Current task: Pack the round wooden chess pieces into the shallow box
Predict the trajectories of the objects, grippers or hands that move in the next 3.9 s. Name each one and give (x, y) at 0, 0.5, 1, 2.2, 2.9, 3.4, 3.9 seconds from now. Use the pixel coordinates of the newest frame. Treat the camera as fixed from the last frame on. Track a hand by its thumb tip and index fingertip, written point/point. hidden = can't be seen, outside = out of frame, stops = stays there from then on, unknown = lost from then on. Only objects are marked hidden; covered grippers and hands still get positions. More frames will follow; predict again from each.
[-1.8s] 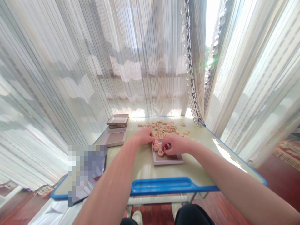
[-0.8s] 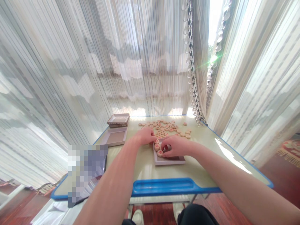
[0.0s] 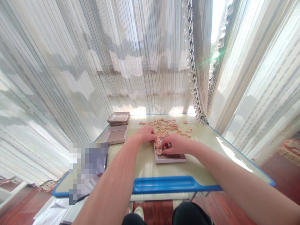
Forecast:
left hand: (154, 138)/(151, 141) (154, 138)/(151, 141) (154, 138)/(152, 140) (154, 138)/(152, 141) (154, 138)/(151, 140) (154, 138)/(152, 141) (155, 128)/(154, 124)
right hand: (163, 153)/(164, 152) (163, 152)/(166, 152) (163, 153)/(166, 152) (160, 145)/(159, 144) (158, 147)/(159, 146) (161, 139)/(160, 139) (179, 127)/(178, 130)

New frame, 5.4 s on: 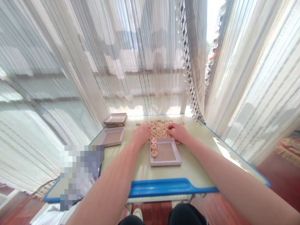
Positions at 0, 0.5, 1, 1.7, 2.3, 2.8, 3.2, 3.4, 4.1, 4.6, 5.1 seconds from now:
round wooden chess piece: hidden hidden hidden hidden hidden hidden hidden (171, 127) (162, 145) (161, 146) (156, 149)
left hand: (148, 130)/(151, 129) (149, 131)/(150, 130) (148, 130)/(149, 130) (150, 131)/(154, 133) (150, 132)/(154, 134) (150, 139)/(151, 142) (149, 140)/(148, 143) (148, 139)/(146, 143) (148, 138)/(147, 141) stops
right hand: (168, 131)/(167, 130) (174, 130)/(172, 130) (172, 133)/(172, 132) (173, 130)/(169, 130) (171, 130)/(167, 133) (170, 130)/(169, 131) (171, 130)/(171, 130) (170, 127)/(170, 127) (167, 146)/(160, 144) (162, 147)/(163, 146) (156, 153)/(155, 151)

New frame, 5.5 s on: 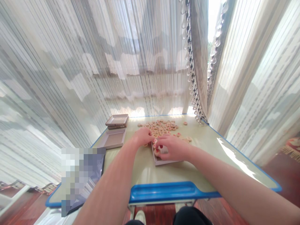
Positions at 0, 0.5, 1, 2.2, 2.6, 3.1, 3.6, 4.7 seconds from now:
right hand: (158, 153)/(157, 151) (166, 151)/(166, 154) (166, 152)/(163, 156) (160, 155)/(157, 153) (159, 154)/(157, 149) (159, 154)/(156, 152) (168, 133)/(164, 133) (173, 131)/(171, 131)

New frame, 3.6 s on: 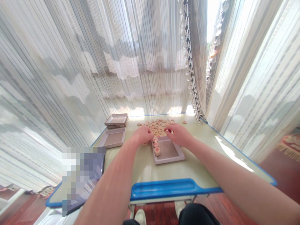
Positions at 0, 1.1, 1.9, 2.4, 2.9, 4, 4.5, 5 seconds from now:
shallow pinkish square box: (168, 151) (168, 150) (169, 150) (166, 144) (166, 144) (165, 145) stops
round wooden chess piece: hidden hidden (173, 131) (165, 136) (165, 144) (163, 147) (163, 150) (162, 152)
right hand: (168, 132)/(164, 132) (173, 130)/(171, 131) (172, 132)/(171, 130) (165, 136)/(165, 137) (168, 146)/(166, 145) (168, 149)/(168, 147) (164, 152)/(165, 149) (166, 153)/(163, 152)

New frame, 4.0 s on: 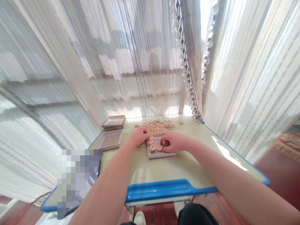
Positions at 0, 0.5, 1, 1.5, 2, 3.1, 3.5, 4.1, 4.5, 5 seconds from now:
round wooden chess piece: (153, 147) (153, 147) (153, 147) (153, 147) (153, 147) (153, 147) (153, 147) (153, 147) (161, 147) (153, 148)
round wooden chess piece: (160, 148) (159, 151) (159, 153) (157, 154) (154, 154) stops
right hand: (165, 150)/(164, 148) (160, 153)/(162, 151) (162, 154)/(159, 153) (160, 155)/(158, 153) (158, 155)/(159, 154) (155, 152)/(157, 152) (153, 151)/(151, 146) (155, 149)/(157, 149) (163, 148)/(164, 146) (154, 151)/(152, 148)

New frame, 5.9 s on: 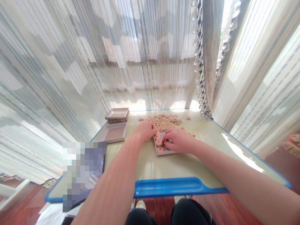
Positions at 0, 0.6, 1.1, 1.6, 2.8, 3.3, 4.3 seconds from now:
left hand: (154, 130)/(152, 133) (154, 131)/(152, 134) (153, 131)/(152, 133) (153, 131)/(151, 133) (152, 130)/(152, 133) (153, 130)/(152, 133) (150, 127)/(155, 126)
right hand: (167, 143)/(164, 146) (166, 143)/(164, 145) (165, 140)/(162, 143) (164, 142)/(160, 142) (160, 151)/(157, 152) (162, 149)/(157, 151) (177, 125)/(171, 126)

